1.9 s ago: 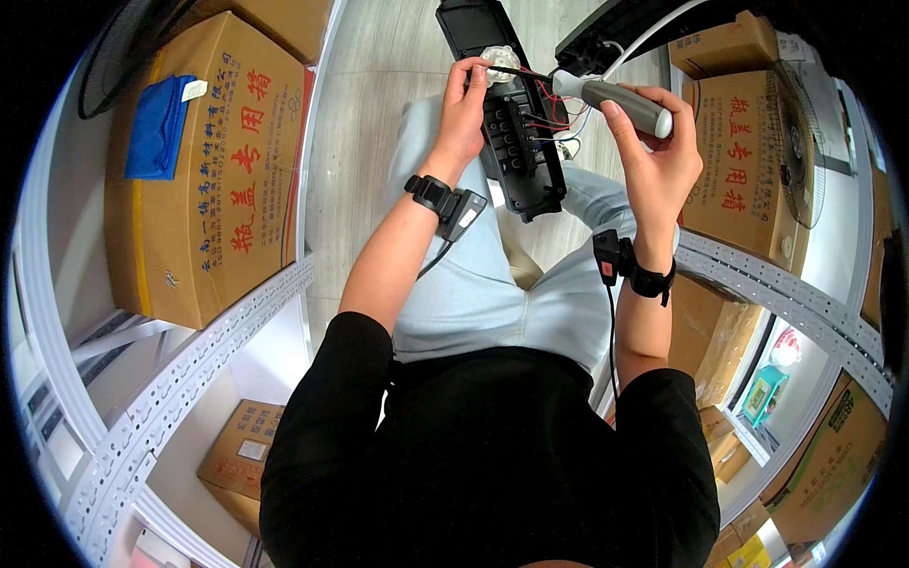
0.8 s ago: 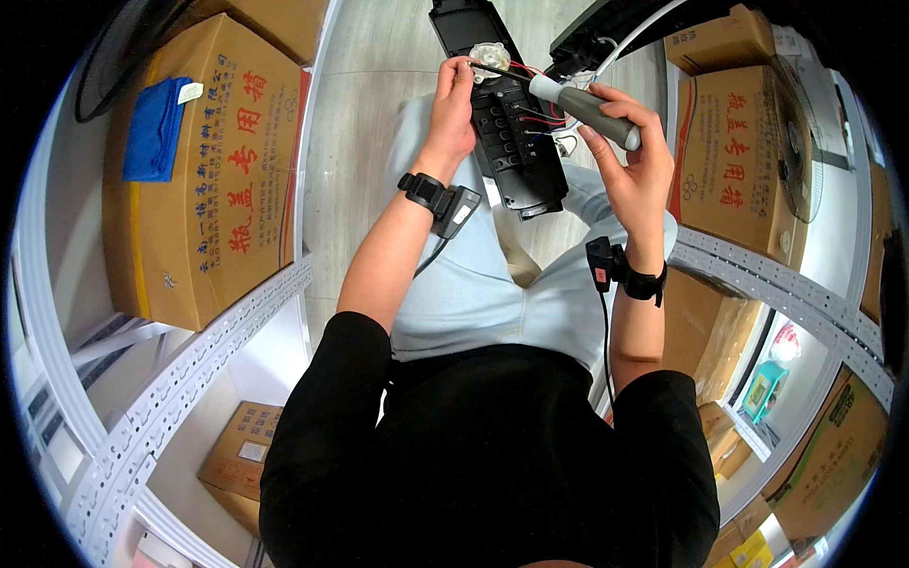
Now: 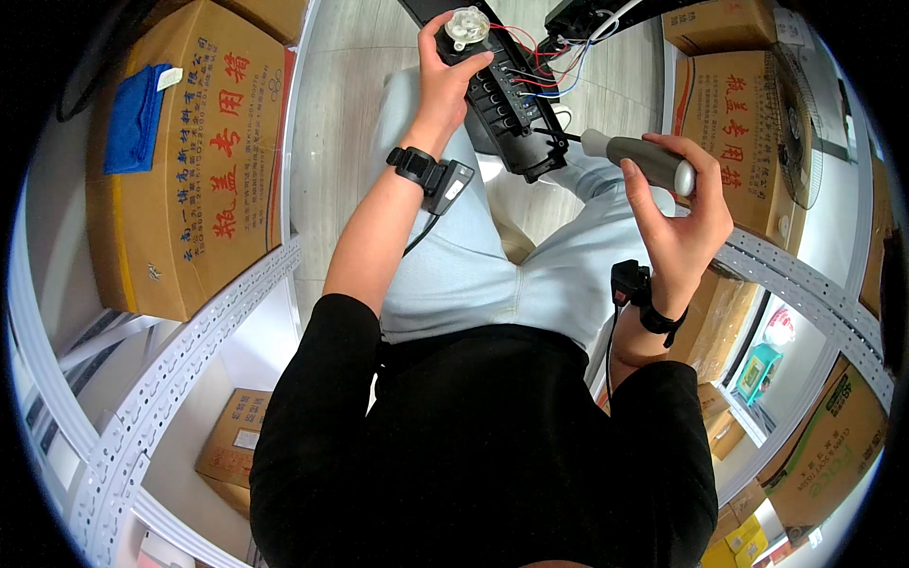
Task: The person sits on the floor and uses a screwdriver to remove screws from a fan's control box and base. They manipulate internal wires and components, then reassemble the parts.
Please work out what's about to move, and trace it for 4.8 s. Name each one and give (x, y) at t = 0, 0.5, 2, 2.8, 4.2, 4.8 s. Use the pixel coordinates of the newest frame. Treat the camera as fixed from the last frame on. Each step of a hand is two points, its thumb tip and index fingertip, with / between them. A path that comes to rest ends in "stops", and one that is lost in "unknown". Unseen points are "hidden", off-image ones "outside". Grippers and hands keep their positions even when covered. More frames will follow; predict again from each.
gray-handled screwdriver: (619, 151) (599, 147) (601, 143) (600, 143) (596, 145) (602, 137)
right hand: (628, 161)/(662, 139) (607, 154)/(641, 127) (605, 149)/(641, 109) (606, 154)/(636, 116) (611, 145)/(630, 119) (616, 147)/(644, 127)

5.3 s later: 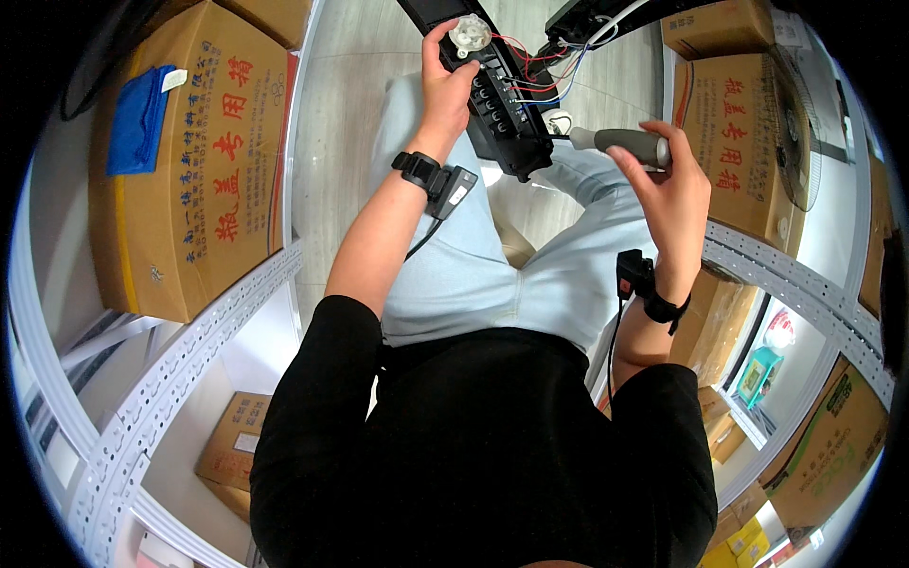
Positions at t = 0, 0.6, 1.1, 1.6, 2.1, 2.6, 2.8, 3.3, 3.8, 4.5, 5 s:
gray-handled screwdriver: (604, 141) (604, 147) (602, 142) (601, 143) (602, 141) (606, 140) (597, 134) (611, 149) (607, 147) (602, 160) (595, 151)
black fan control panel: (483, 74) (482, 74) (481, 72) (480, 72) (479, 72) (477, 65) stops
left hand: (481, 63)/(457, 23) (479, 63)/(453, 23) (479, 63)/(452, 23) (479, 62)/(452, 22) (477, 62)/(442, 17) (454, 41)/(480, 34) (445, 39)/(497, 36) (434, 38)/(489, 35) (437, 37)/(492, 36) (439, 34)/(493, 37) (445, 34)/(496, 40)
right hand: (620, 149)/(642, 131) (615, 152)/(639, 131) (620, 156)/(638, 129) (618, 155)/(639, 129) (622, 153)/(641, 127) (628, 153)/(649, 128) (622, 152)/(644, 126) (633, 166)/(656, 144) (630, 165)/(651, 143) (639, 197)/(639, 176) (632, 185)/(631, 157)

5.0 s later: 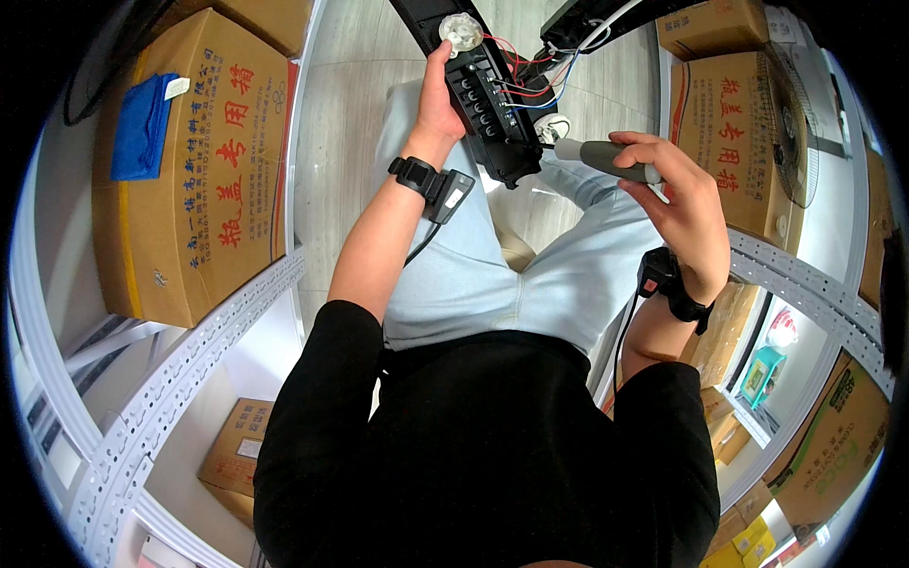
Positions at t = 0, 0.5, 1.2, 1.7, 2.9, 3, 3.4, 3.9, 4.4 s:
gray-handled screwdriver: (591, 153) (596, 156) (582, 99) (589, 92) (588, 107) (589, 106) (588, 105) (585, 91) (580, 96)
black fan control panel: (469, 74) (472, 73) (483, 76) (493, 79) (510, 31) (512, 29) (556, 28) (578, 41) (568, 32)
bundle of colored wires: (540, 78) (540, 78) (540, 78) (540, 78) (560, 89) (561, 87) (562, 77) (560, 82) (554, 81)
left hand: (442, 41)/(493, 45) (444, 43)/(493, 44) (461, 46)/(503, 50) (477, 52)/(504, 54) (521, 55)/(511, 18) (529, 59)/(517, 19) (590, 81)/(570, 15) (602, 103)/(585, 30) (596, 91)/(581, 19)
right hand: (628, 185)/(626, 158) (637, 193)/(634, 169) (614, 137)/(621, 116) (618, 121)/(623, 90) (579, 85)/(563, 73) (578, 86)/(564, 75) (576, 84)/(569, 71) (587, 69)/(571, 55) (576, 74)/(569, 63)

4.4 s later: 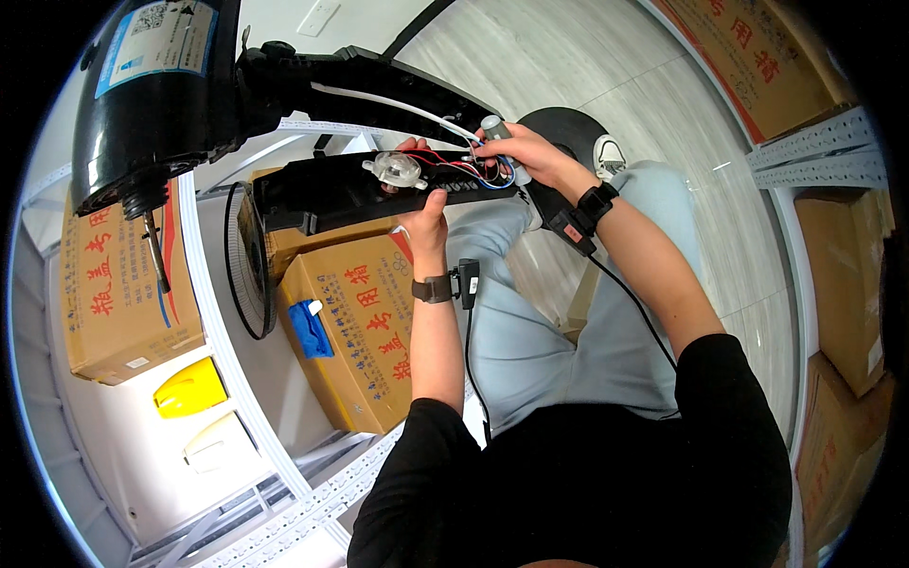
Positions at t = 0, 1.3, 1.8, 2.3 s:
gray-handled screwdriver: (508, 153) (503, 144) (513, 134) (523, 144)
black fan control panel: (386, 186) (389, 176) (392, 171) (398, 156)
bundle of colored wires: (483, 165) (462, 140) (470, 136) (474, 134)
left hand: (445, 190)/(400, 146) (448, 149)/(400, 153) (448, 145)/(397, 152) (451, 129)/(385, 153)
right hand: (478, 150)/(475, 141) (480, 146)/(489, 138) (491, 134)/(494, 121) (502, 146)/(492, 129)

